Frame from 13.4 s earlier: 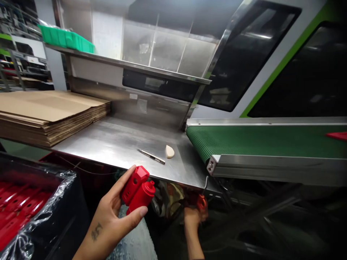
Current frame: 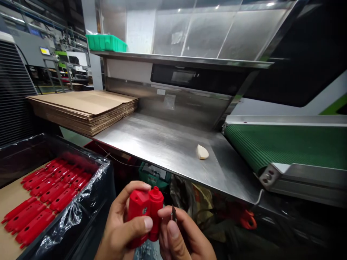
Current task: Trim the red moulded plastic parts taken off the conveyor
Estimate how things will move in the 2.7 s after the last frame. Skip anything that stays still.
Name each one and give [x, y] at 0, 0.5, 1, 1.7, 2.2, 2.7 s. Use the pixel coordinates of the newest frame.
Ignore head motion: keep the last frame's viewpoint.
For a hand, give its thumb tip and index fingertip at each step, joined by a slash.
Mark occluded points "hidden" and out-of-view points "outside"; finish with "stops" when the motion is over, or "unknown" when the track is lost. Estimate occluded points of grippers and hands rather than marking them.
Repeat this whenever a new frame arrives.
red moulded plastic part: [145, 213] [149, 221] [157, 216] hidden hidden [149, 222]
slim metal trimming knife: hidden [176, 149] [183, 152] stops
beige teardrop-shaped pad: [203, 152] [203, 152] [204, 152] [167, 220] hidden hidden
left hand: [150, 216]/[145, 186] [140, 201]/[156, 187] [149, 190]/[167, 193] unknown

